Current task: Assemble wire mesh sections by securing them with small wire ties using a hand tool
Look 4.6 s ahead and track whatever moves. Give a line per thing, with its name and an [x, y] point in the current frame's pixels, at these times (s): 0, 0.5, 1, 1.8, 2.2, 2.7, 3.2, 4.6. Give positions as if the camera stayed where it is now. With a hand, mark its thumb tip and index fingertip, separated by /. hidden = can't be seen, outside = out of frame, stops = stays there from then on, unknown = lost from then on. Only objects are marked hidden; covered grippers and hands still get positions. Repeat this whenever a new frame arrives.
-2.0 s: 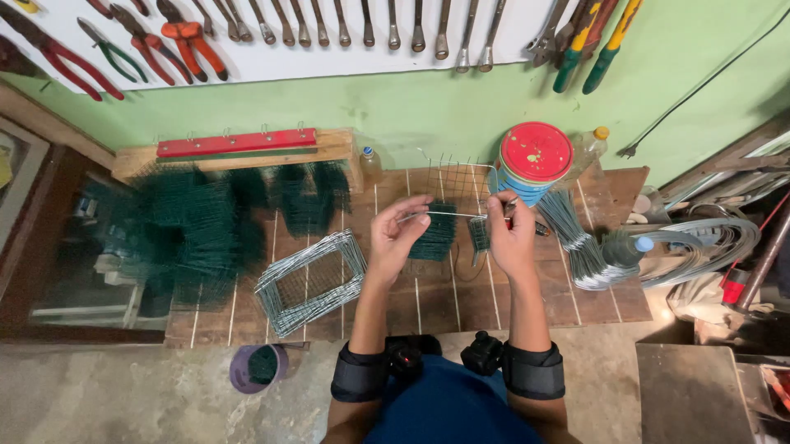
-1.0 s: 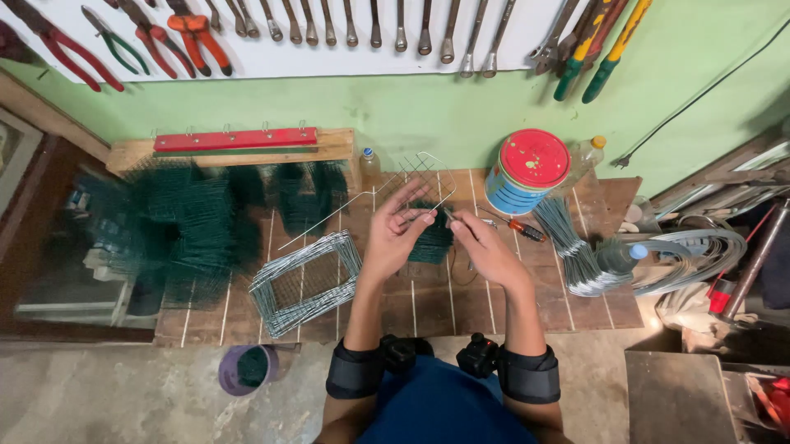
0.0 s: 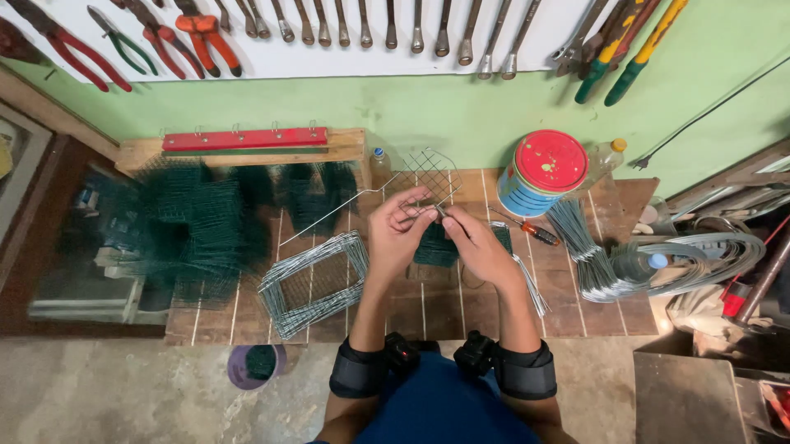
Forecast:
bent wire frame with mesh panel: [421, 183] [433, 188] [450, 205] [443, 191] [450, 192] [459, 199] [459, 197] [451, 199]
left hand: [430, 214]/[424, 188] [439, 216]/[436, 193] [446, 221]/[452, 210] [448, 223]/[443, 193] [452, 229]/[447, 192] [455, 235]/[454, 197] [455, 234]/[449, 196] [446, 230]/[446, 197]
right hand: [446, 222]/[446, 226] [451, 223]/[455, 231] [456, 230]/[458, 233] [462, 228]/[471, 219] [464, 234]/[472, 219] [465, 240]/[469, 223] [466, 237]/[472, 231] [463, 242]/[469, 220]

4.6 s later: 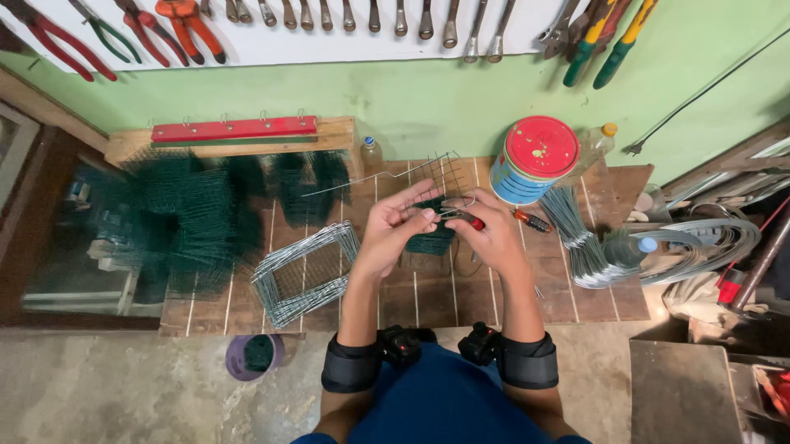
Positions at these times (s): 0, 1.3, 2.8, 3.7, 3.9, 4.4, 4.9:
bent wire frame with mesh panel: [434, 184] [431, 183] [449, 206] [443, 213] [443, 210] [441, 191] [408, 171]
small red-handled pliers: [468, 218] [463, 220] [479, 233] [472, 238] [470, 238] [464, 231] [469, 219]
left hand: [429, 214]/[430, 182] [429, 215]/[427, 181] [444, 230]/[454, 201] [440, 238]/[449, 201] [439, 235]/[448, 198] [440, 225]/[445, 190] [404, 205]/[392, 168]
right hand: [447, 226]/[453, 205] [443, 228]/[448, 209] [459, 242]/[462, 221] [449, 249]/[455, 224] [449, 247]/[453, 226] [451, 232]/[458, 223] [446, 228]/[455, 210]

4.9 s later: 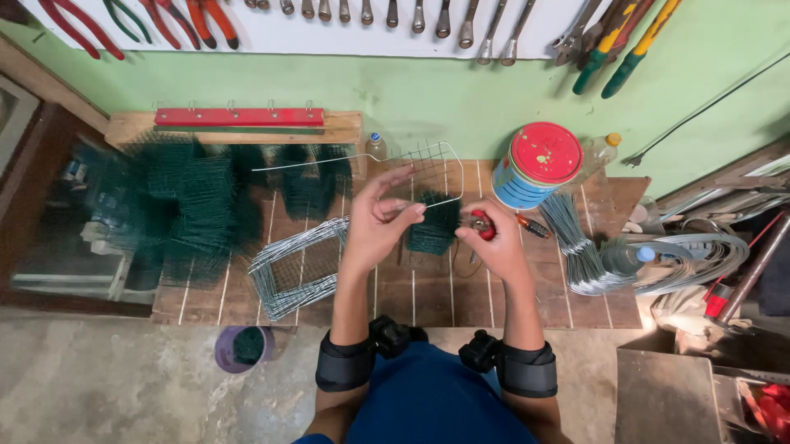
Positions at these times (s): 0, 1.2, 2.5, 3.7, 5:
bent wire frame with mesh panel: [423, 173] [383, 173] [380, 178] [376, 200] [423, 184]
small red-handled pliers: [480, 223] [430, 198] [418, 204] [409, 232] [452, 222]
left hand: [419, 207]/[408, 168] [369, 214]/[373, 184] [366, 216]/[365, 183] [361, 223]/[362, 204] [376, 271]/[381, 200]
right hand: [457, 232]/[466, 214] [411, 192]/[411, 202] [399, 198]/[411, 217] [388, 221]/[396, 229] [437, 211]/[432, 223]

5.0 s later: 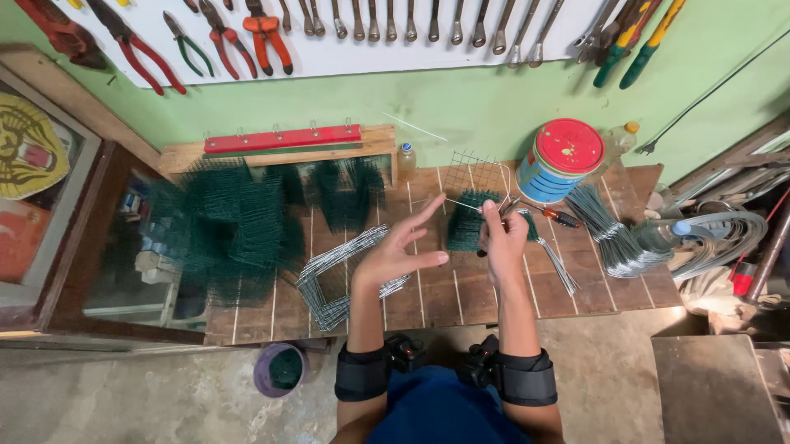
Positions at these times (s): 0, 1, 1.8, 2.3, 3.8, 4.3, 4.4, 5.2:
bent wire frame with mesh panel: [473, 180] [429, 190] [432, 187] [422, 188] [432, 193] [432, 191] [433, 191] [426, 194]
small red-handled pliers: [504, 212] [463, 212] [462, 210] [470, 210] [470, 221] [473, 221] [473, 222] [465, 221]
left hand: [446, 261]/[441, 196] [431, 226]/[428, 189] [423, 215]/[424, 189] [419, 210]/[414, 192] [434, 228]/[428, 198] [435, 217]/[431, 199] [434, 216]/[431, 199] [429, 219]/[423, 202]
right hand: [489, 204]/[484, 216] [446, 209]/[444, 220] [447, 205]/[459, 226] [452, 204]/[453, 219] [452, 212]/[458, 227] [454, 212]/[455, 223] [453, 213]/[457, 226] [446, 215]/[463, 233]

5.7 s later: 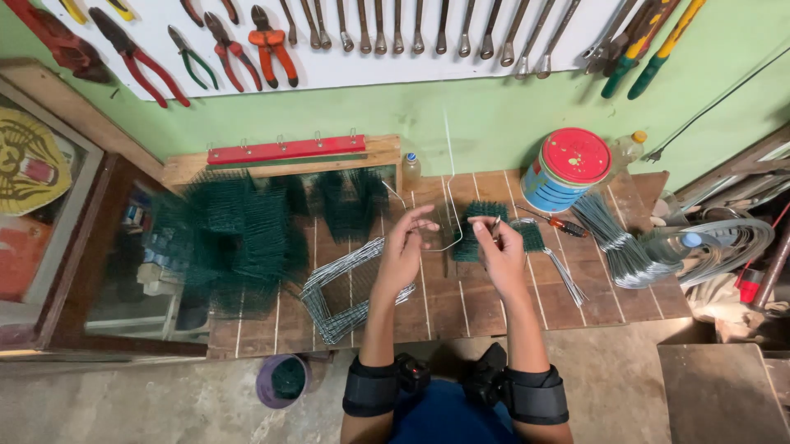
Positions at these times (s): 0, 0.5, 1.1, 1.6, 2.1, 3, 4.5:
bent wire frame with mesh panel: [430, 218] [467, 224] [516, 180] [545, 183] [554, 183] [548, 194] [553, 192]
small red-handled pliers: [496, 232] [513, 227] [556, 222] [597, 216] [610, 220] [617, 225] [618, 234]
left hand: [416, 232]/[431, 209] [428, 225]/[437, 210] [514, 216]/[512, 191] [535, 207]/[535, 195] [548, 218]/[543, 195] [534, 215]/[537, 205] [545, 218]/[537, 201]
right hand: [477, 226]/[470, 223] [496, 219]/[490, 228] [565, 200]/[557, 212] [593, 201]/[586, 211] [601, 204]/[597, 217] [601, 212]/[600, 228] [598, 222]/[591, 230]

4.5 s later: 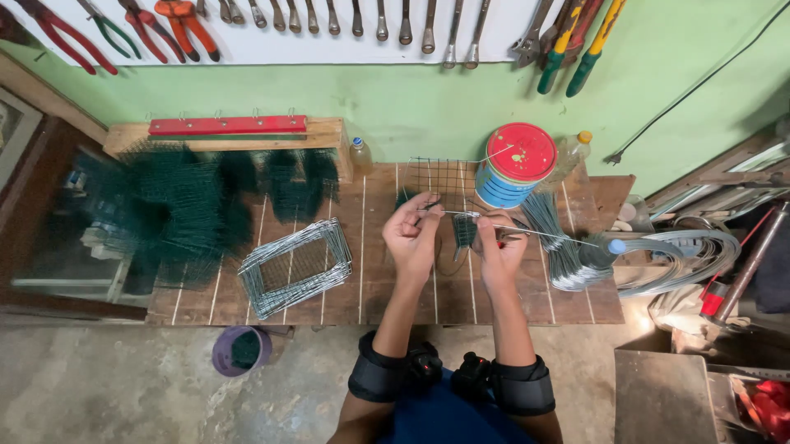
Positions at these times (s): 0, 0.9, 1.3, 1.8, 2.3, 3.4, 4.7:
left hand: [434, 212]/[429, 194] [449, 222]/[448, 198] [453, 222]/[447, 191] [450, 212]/[439, 190] [461, 220]/[461, 192] [451, 212]/[447, 195] [421, 203]/[401, 173]
right hand: [483, 220]/[477, 228] [489, 218]/[484, 229] [487, 219]/[481, 225] [479, 223]/[474, 228] [487, 221]/[481, 228] [471, 222]/[466, 227] [479, 211]/[475, 207]

